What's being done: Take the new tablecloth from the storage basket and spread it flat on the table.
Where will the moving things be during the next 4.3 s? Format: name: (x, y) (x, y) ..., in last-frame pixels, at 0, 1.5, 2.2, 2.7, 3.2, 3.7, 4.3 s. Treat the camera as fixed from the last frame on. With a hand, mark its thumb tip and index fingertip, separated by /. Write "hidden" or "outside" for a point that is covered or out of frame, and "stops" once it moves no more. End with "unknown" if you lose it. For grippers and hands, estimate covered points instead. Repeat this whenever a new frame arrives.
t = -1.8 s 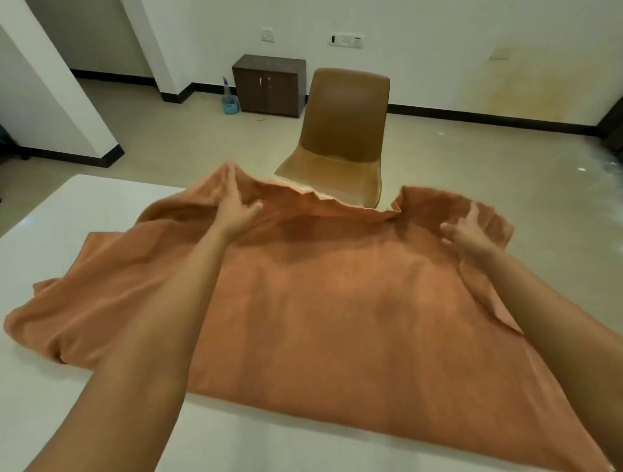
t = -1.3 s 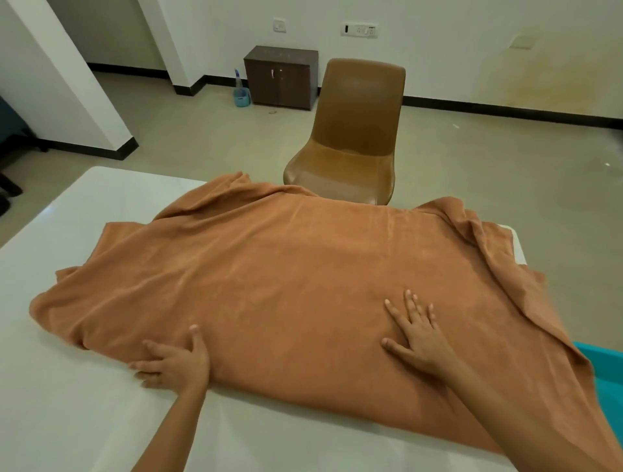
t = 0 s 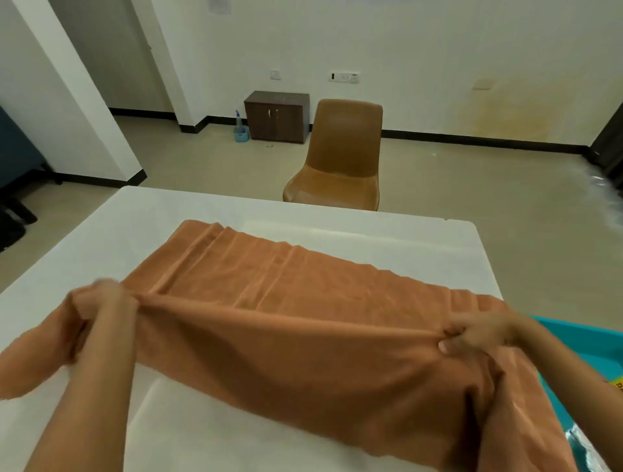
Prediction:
orange-brown tablecloth: (302, 331) (320, 275) (319, 262) (326, 266) (332, 274) (332, 307) (254, 352)
left hand: (136, 268)/(132, 271) (252, 282)/(249, 294) (280, 262)/(265, 257) (302, 275)/(302, 281) (319, 287)/(326, 298) (278, 320)/(274, 317) (109, 365)/(74, 366)
right hand: (438, 340)/(445, 341) (379, 327)/(377, 317) (386, 259)/(390, 253) (386, 277)/(389, 280) (364, 341)/(371, 337) (311, 409)/(308, 415) (345, 312)/(334, 297)

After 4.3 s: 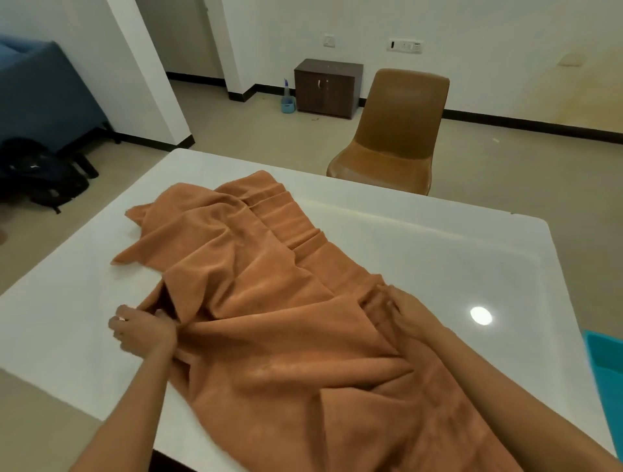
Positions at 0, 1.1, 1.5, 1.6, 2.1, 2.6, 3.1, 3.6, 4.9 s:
orange-brown tablecloth: (292, 326) (325, 312) (329, 301) (331, 295) (344, 290) (354, 301) (349, 297) (365, 301) (338, 279)
left hand: (158, 317)/(128, 313) (225, 315)/(196, 294) (240, 298)/(215, 282) (226, 291)/(204, 279) (218, 267)/(198, 262) (254, 307)/(220, 300) (220, 317)/(200, 298) (204, 330)/(186, 318) (108, 369)/(76, 363)
right hand: (388, 300)/(378, 283) (423, 284)/(429, 259) (362, 279)/(368, 253) (381, 271)/(390, 247) (428, 266)/(448, 249) (372, 310)/(391, 288) (420, 313)/(437, 287) (291, 369)/(302, 321) (452, 277)/(451, 265)

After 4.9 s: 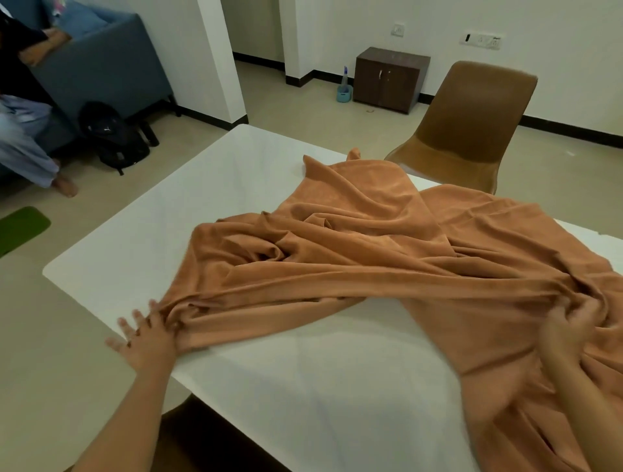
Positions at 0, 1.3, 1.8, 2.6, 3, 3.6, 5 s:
orange-brown tablecloth: (409, 272) (400, 301) (384, 304) (384, 287) (398, 274) (425, 273) (436, 315)
left hand: (169, 320)/(143, 310) (225, 250)/(224, 250) (272, 283)/(245, 265) (347, 245)/(318, 225) (352, 231)/(325, 207) (358, 260)/(321, 234) (487, 374)/(454, 326)
right hand: (547, 290)/(548, 277) (367, 388)/(351, 375) (369, 299)/(381, 263) (442, 244)/(452, 226) (492, 248)/(513, 236) (491, 278)/(512, 262) (617, 440)/outside

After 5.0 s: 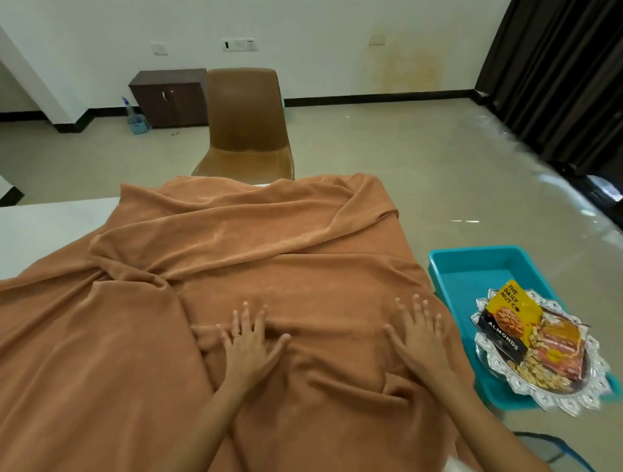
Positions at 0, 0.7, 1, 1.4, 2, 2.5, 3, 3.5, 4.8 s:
orange-brown tablecloth: (238, 316) (236, 364) (231, 369) (215, 370) (181, 375) (167, 375) (156, 374) (38, 430) (2, 405)
left hand: (292, 341)/(266, 312) (289, 410)/(264, 382) (241, 432)/(186, 403) (208, 443)/(159, 402) outside outside outside outside outside
right hand: (381, 330)/(395, 302) (409, 454)/(433, 399) (347, 435)/(361, 381) (329, 431)/(350, 391) (206, 469)/(227, 414) (101, 460)/(129, 403) outside/(92, 447) outside outside

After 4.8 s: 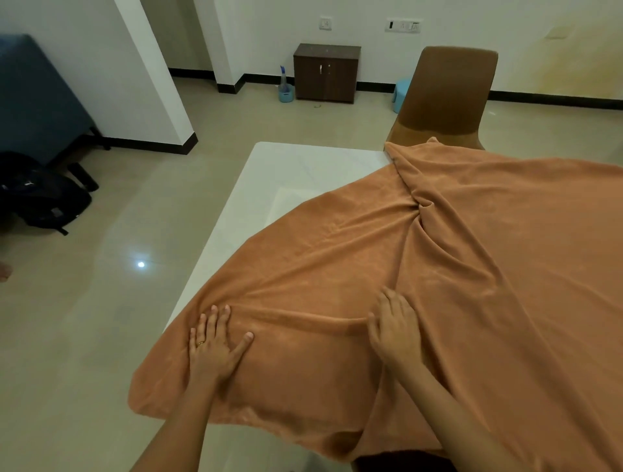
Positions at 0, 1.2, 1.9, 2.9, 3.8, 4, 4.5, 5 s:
orange-brown tablecloth: (438, 292) (355, 262) (346, 246) (352, 224) (321, 208) (326, 212) (337, 204) (346, 203)
left hand: (249, 334)/(224, 304) (244, 245)/(244, 228) (229, 242)/(222, 225) (262, 195)/(264, 182) (257, 174)/(260, 163) (252, 166)/(251, 158) (279, 173)/(288, 163) (281, 166)/(284, 151)
right hand: (369, 310)/(377, 293) (317, 252)/(338, 240) (280, 226)/(306, 219) (272, 214)/(283, 206) (249, 190)/(280, 182) (258, 191)/(288, 190) (266, 184)/(289, 177) (276, 181)/(299, 179)

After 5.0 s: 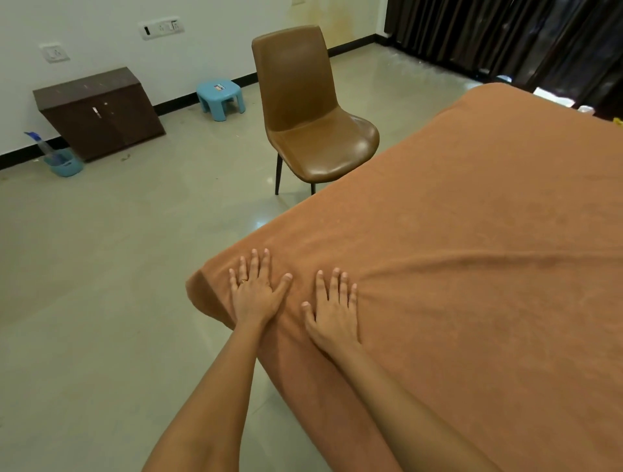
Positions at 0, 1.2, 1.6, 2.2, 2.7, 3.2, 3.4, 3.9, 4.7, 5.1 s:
orange-brown tablecloth: (453, 263) (493, 281) (495, 284) (484, 283) (493, 274) (496, 263) (503, 262) (484, 237) (419, 211) (424, 198)
left hand: (287, 274)/(264, 250) (330, 287)/(325, 255) (329, 290)/(327, 258) (294, 266)/(285, 242) (278, 252)/(265, 232) (277, 250)/(264, 227) (276, 251)/(267, 229) (277, 230)/(275, 215) (274, 209)/(287, 195) (307, 180)/(320, 173)
right hand: (313, 302)/(328, 273) outside outside outside (375, 401)/(431, 391) (340, 322)/(386, 310) (327, 303)/(367, 287) (305, 263)/(331, 244) (289, 220)/(318, 212) (304, 192)/(332, 197)

